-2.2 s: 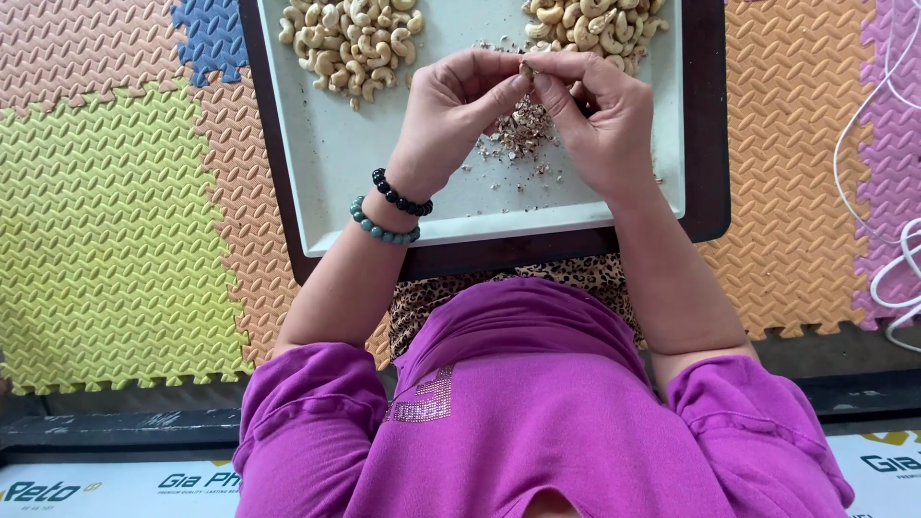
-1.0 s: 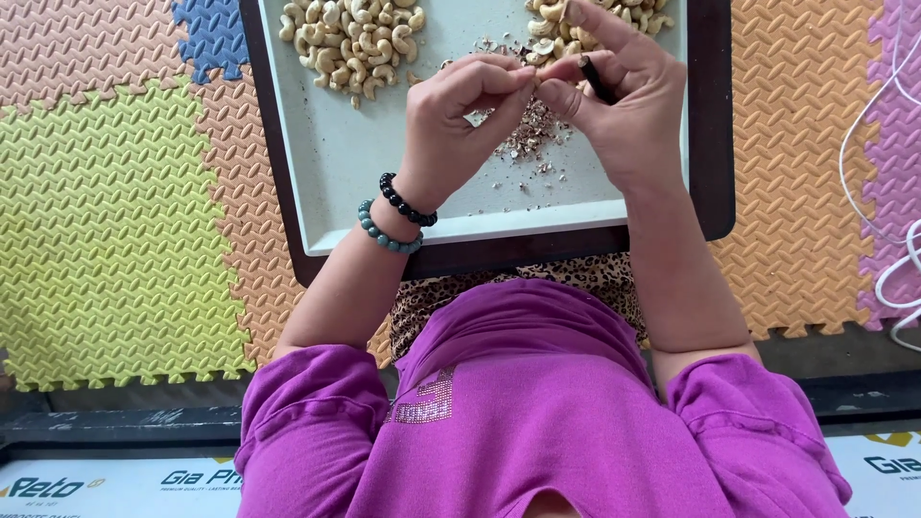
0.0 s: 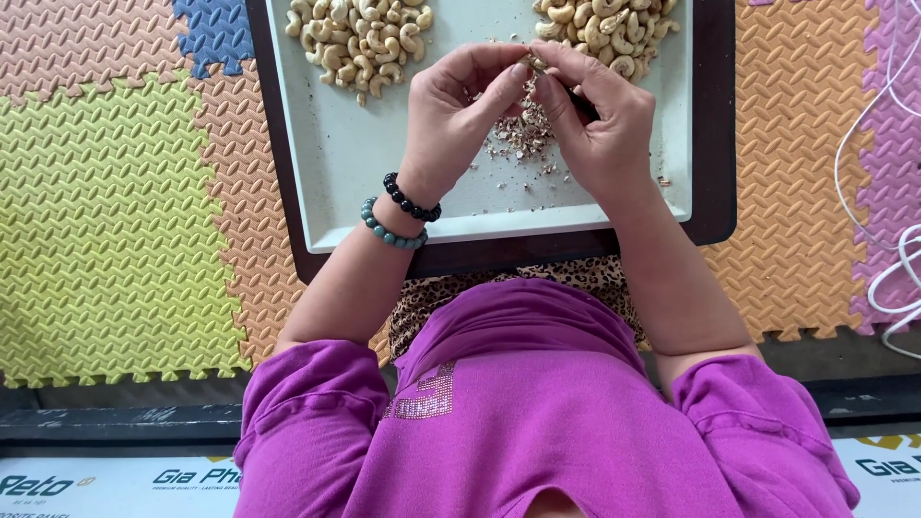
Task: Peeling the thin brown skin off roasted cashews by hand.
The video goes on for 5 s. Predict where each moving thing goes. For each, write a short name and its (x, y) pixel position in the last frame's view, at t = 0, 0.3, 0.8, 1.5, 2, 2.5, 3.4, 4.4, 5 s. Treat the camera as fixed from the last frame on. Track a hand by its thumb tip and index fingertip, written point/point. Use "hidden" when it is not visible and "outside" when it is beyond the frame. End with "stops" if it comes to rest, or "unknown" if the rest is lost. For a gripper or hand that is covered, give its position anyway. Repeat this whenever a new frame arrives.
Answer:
left hand: (519, 80)/(523, 54) (526, 88)/(526, 62) (529, 92)/(536, 68) (521, 85)/(526, 58) (516, 77)/(524, 54) (516, 80)/(526, 61) (518, 83)/(522, 71) (526, 93)/(525, 74) (524, 89)/(527, 63)
right hand: (530, 85)/(539, 45) (533, 87)/(537, 61) (548, 90)/(548, 73) (539, 88)/(542, 47) (547, 81)/(552, 40) (541, 80)/(537, 52) (535, 86)/(535, 58) (535, 91)/(537, 62) (546, 85)/(547, 57)

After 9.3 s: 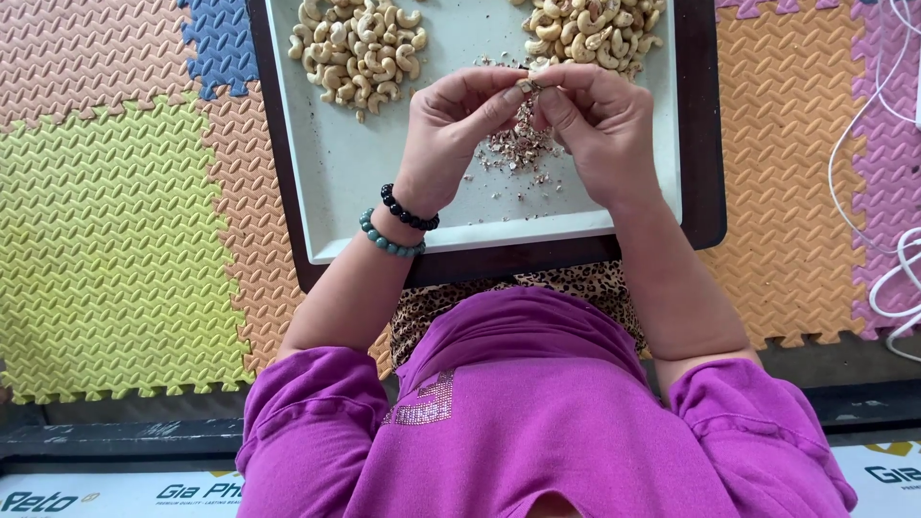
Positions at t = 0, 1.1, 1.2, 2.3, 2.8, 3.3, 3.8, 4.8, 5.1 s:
small black-handled knife: hidden (608, 93) (610, 98) (576, 115) (564, 118) (565, 116) (569, 113) (566, 124) (564, 126)
whole pale cashew: hidden hidden hidden (493, 77) (508, 83) (513, 81) (517, 76) (506, 77) (507, 83)
left hand: (510, 102)/(516, 80) (462, 49)/(461, 3) (481, 21)/(482, 1) (493, 92)/(494, 47) (500, 104)/(506, 64) (501, 102)/(510, 67) (505, 99)/(511, 66) (502, 109)/(501, 63) (507, 109)/(503, 64)
right hand: (539, 99)/(536, 80) (557, 78)/(590, 29) (561, 78)/(585, 35) (537, 91)/(535, 51) (522, 106)/(517, 60) (515, 107)/(522, 62) (520, 104)/(518, 61) (519, 110)/(521, 72) (516, 112)/(521, 82)

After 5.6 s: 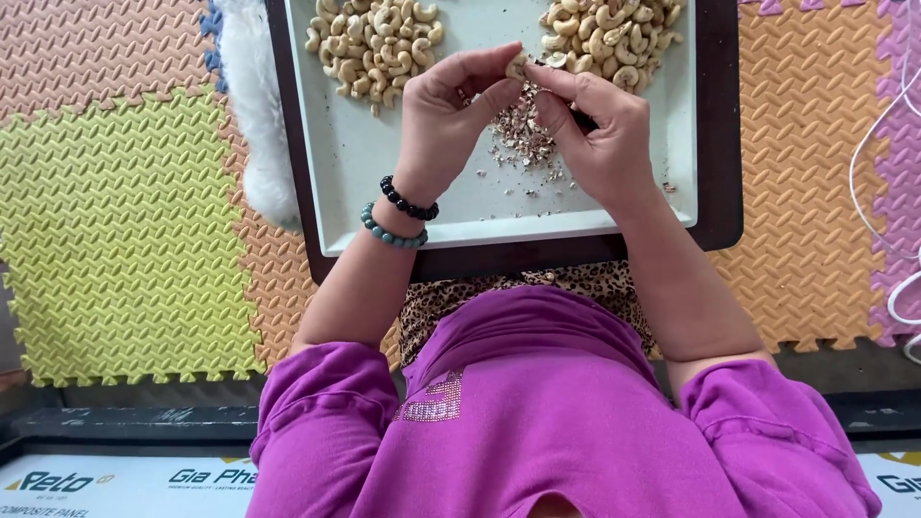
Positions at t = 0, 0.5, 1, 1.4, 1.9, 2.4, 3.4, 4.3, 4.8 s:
left hand: (517, 94)/(511, 50) (514, 97)/(512, 54) (514, 95)/(513, 61) (505, 84)/(505, 41) (520, 101)/(518, 56) (524, 108)/(520, 73) (516, 92)/(521, 54) (520, 99)/(523, 87) (507, 77)/(518, 81)

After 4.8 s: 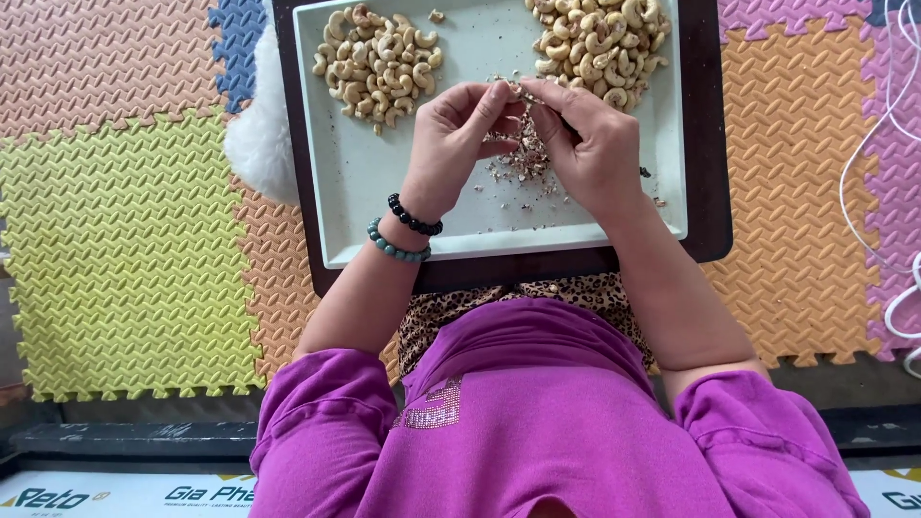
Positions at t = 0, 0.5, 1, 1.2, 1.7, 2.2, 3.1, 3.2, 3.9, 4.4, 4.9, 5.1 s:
left hand: (501, 95)/(512, 99) (509, 107)/(516, 73) (514, 131)/(521, 87) (516, 132)/(524, 90) (515, 129)/(518, 89) (521, 132)/(521, 89) (508, 116)/(515, 72) (509, 116)/(516, 70) (512, 121)/(520, 79) (509, 113)/(511, 60) (510, 118)/(520, 72) (514, 123)/(524, 77)
right hand: (534, 112)/(527, 79) (532, 126)/(525, 96) (531, 132)/(529, 96) (531, 131)/(529, 103) (524, 130)/(526, 90) (528, 119)/(524, 94) (518, 124)/(527, 79) (517, 126)/(528, 80) (523, 129)/(530, 86) (523, 122)/(534, 75) (520, 131)/(527, 82) (520, 132)/(530, 90)

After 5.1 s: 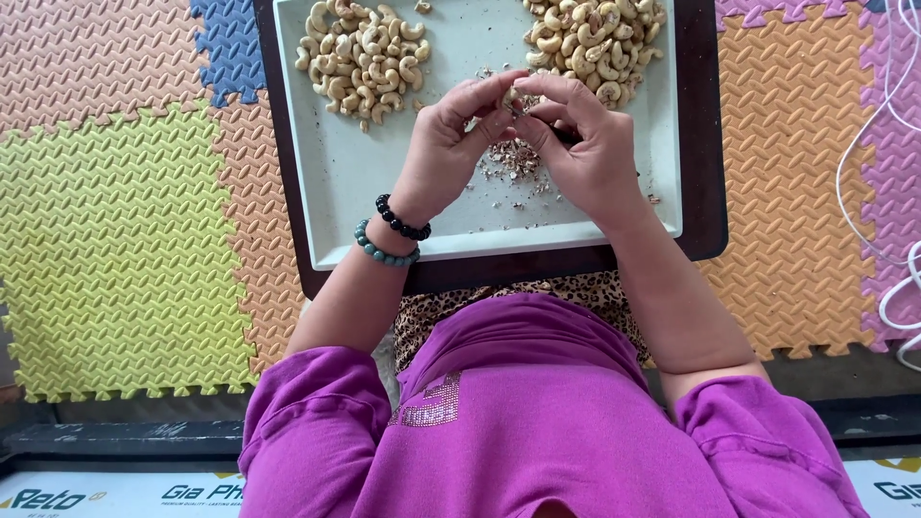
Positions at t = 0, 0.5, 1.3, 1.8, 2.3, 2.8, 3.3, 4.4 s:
small black-handled knife: (567, 135) (586, 128) (576, 132) (581, 134) (575, 130) (572, 136) (574, 133) (581, 134)
left hand: (508, 120)/(518, 73) (508, 115)/(516, 86) (507, 114)/(515, 79) (512, 119)/(514, 82) (506, 104)/(517, 72) (498, 106)/(510, 81) (495, 100)/(505, 75) (497, 109)/(519, 82)
right hand: (515, 129)/(523, 86) (528, 106)/(522, 79) (528, 105)/(526, 76) (521, 112)/(519, 78) (523, 110)/(527, 68) (526, 118)/(521, 90) (526, 117)/(528, 80) (528, 106)/(524, 82)

